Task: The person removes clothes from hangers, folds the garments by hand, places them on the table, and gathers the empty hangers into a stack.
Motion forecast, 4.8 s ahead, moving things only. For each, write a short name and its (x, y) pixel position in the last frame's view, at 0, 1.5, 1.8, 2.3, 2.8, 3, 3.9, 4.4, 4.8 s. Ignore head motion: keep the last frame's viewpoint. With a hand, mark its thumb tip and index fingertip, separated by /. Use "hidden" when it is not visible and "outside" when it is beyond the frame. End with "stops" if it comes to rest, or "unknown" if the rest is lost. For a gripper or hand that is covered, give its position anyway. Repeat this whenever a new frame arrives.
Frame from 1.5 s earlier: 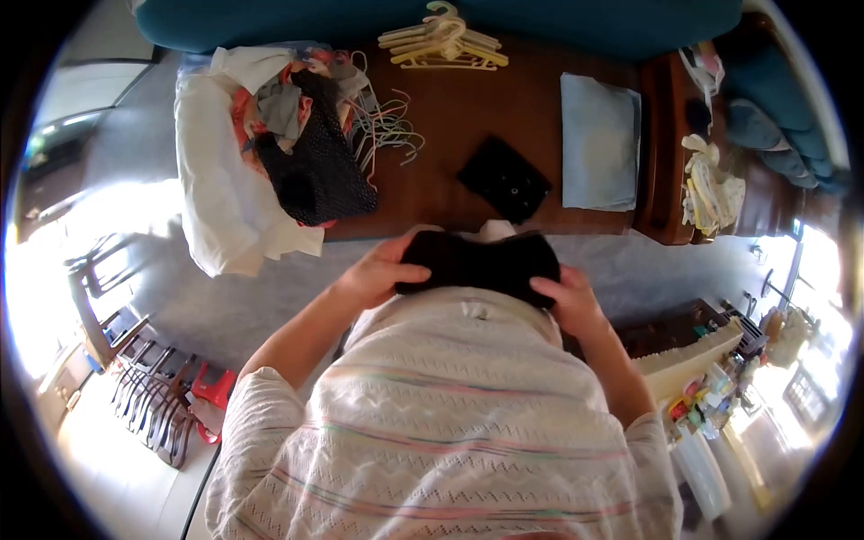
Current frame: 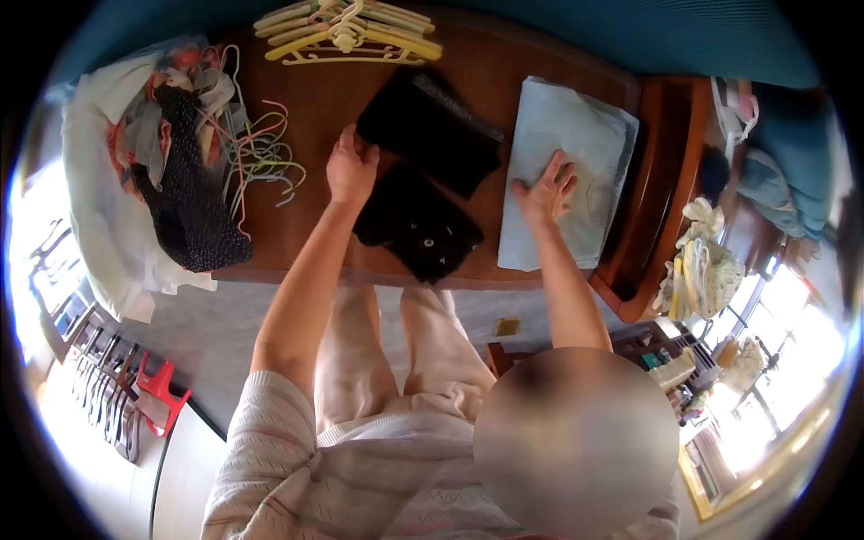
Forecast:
black folded underwear with lettered waistband: (429, 130) (459, 132) (487, 117) stops
light blue folded cloth: (567, 175) (588, 142) stops
navy dotted underwear: (189, 192) (189, 192) (189, 192) (185, 202) (114, 264) (139, 318) (460, 329) (467, 477) (496, 513)
pink wire hanger: (246, 159) (246, 159) (246, 159) (234, 150) (182, 267) (223, 302) (718, 395) (768, 336) hidden
left hand: (374, 148)/(356, 126) (439, 135)/(414, 102) (410, 115)/(400, 88) (240, 198)/(229, 186) (218, 348)/(204, 332) (151, 333)/(120, 308) (282, 432)/(300, 412) outside/(521, 539) outside
right hand: (518, 182)/(560, 153) (487, 191)/(507, 191) (489, 196)/(513, 184) (428, 254)/(431, 242) (120, 298)/(123, 251) (145, 319)/(161, 301) (729, 437)/(737, 429) (765, 354)/(764, 349) (616, 443)/(655, 393)

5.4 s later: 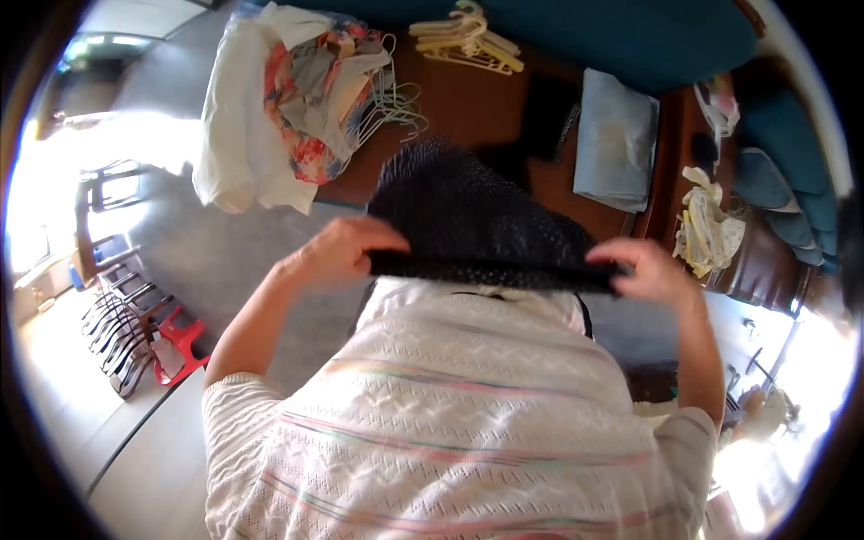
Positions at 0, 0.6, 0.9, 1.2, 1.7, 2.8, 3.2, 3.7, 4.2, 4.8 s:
navy dotted underwear: (479, 232) (442, 215) (442, 217) (445, 223) (482, 135) (445, 219) (468, 217) (479, 216) (499, 215) (525, 204)
left hand: (358, 257)/(402, 249) (345, 227)/(347, 220) (342, 233)/(339, 227) (345, 251)/(358, 236) (463, 151)/(472, 135) (454, 175)/(482, 190) (412, 160)/(433, 177) (432, 138)/(445, 146) (434, 198)/(484, 169) (516, 163)/(529, 154)
right hand: (618, 282)/(592, 256) (574, 260)/(556, 241) (592, 281)/(570, 256) (562, 302)/(552, 279) (503, 137)/(498, 134) (472, 270)/(453, 247) (494, 272)/(470, 245) (496, 267)/(482, 239) (517, 228)/(514, 195) (580, 195)/(568, 188)

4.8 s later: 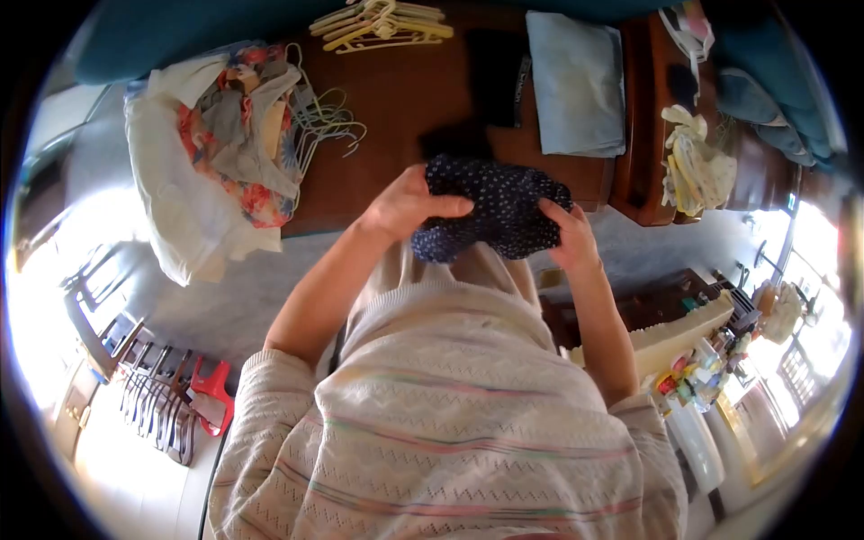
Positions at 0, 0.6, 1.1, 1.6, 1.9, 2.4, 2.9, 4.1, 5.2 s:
navy dotted underwear: (491, 208) (559, 172) (585, 87) stops
light grey underwear: (251, 138) (251, 138) (251, 138) (251, 138) (251, 138) (251, 138) (253, 141) (252, 127) (264, 119)
white wire hanger: hidden hidden hidden hidden hidden (301, 122) (288, 136) (296, 144) (304, 119)
left hand: (468, 205)/(482, 183) (532, 149)/(545, 140) (570, 60)/(580, 49) (464, 111)/(461, 99) (310, 157)/(297, 145) (306, 173)/(302, 165) (279, 193)/(277, 182) (266, 180)/(264, 179) (287, 166)/(288, 166)
right hand: (552, 199)/(536, 188) (589, 201)/(585, 183) (582, 146)/(585, 125) (569, 143)/(565, 134) (521, 194)/(517, 187) (420, 170)/(417, 162) (399, 184)/(398, 176) (426, 197)/(423, 188) (346, 123)/(356, 104)

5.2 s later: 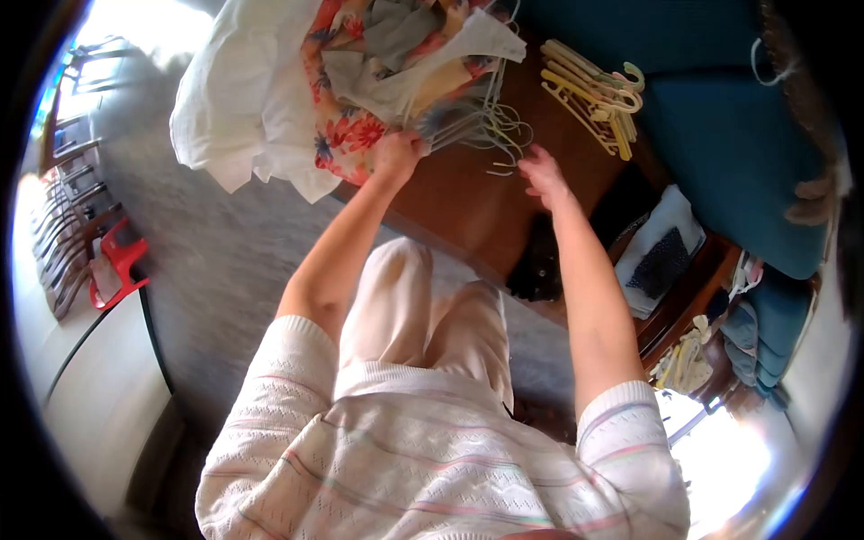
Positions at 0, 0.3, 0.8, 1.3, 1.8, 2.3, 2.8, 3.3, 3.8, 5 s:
light grey underwear: (425, 67) (423, 80) (561, 162) (679, 358) (689, 354) (739, 398) (705, 342) (714, 385) (730, 433) (806, 92)
white wire hanger: (479, 115) (510, 104) (587, 264) (667, 360) (760, 392) hidden hidden hidden hidden hidden
left hand: (422, 141)/(418, 139) (456, 137)/(452, 135) (445, 279)/(448, 273) (613, 292)/(617, 283) (662, 358)/(666, 355) (731, 390)/(735, 385) (751, 290)/(736, 228) (680, 361)/(699, 326) (708, 381)/(731, 367) (433, 152)/(432, 151)
right hand: (518, 161)/(529, 147) (487, 185)/(493, 175) (583, 271)/(599, 241) (698, 360)/(678, 367) (708, 447)/(710, 434) (696, 370)/(712, 352) (703, 315)/(695, 296) (698, 355)/(704, 315) (713, 374)/(741, 344) unknown

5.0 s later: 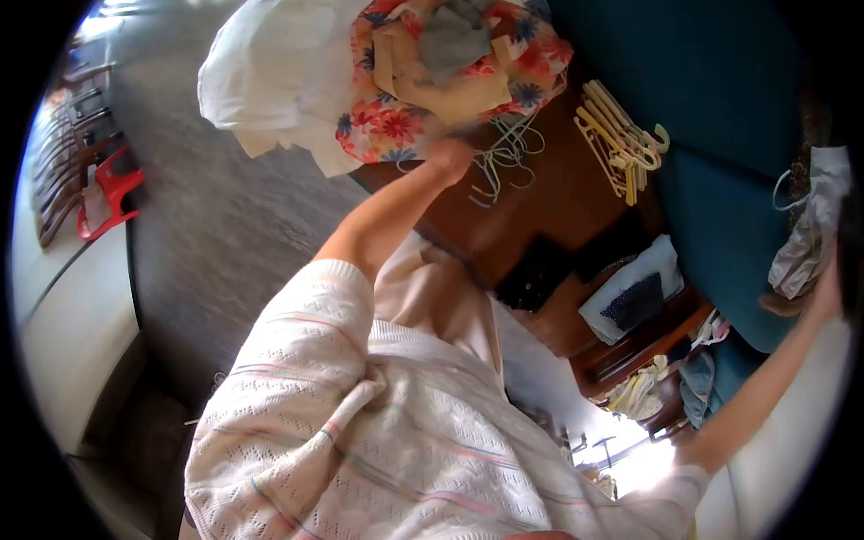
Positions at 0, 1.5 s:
light grey underwear: (810, 227) (825, 319)
beige underwear: (445, 89) (509, 189)
left hand: (458, 158)/(457, 157) (565, 276)/(581, 234)

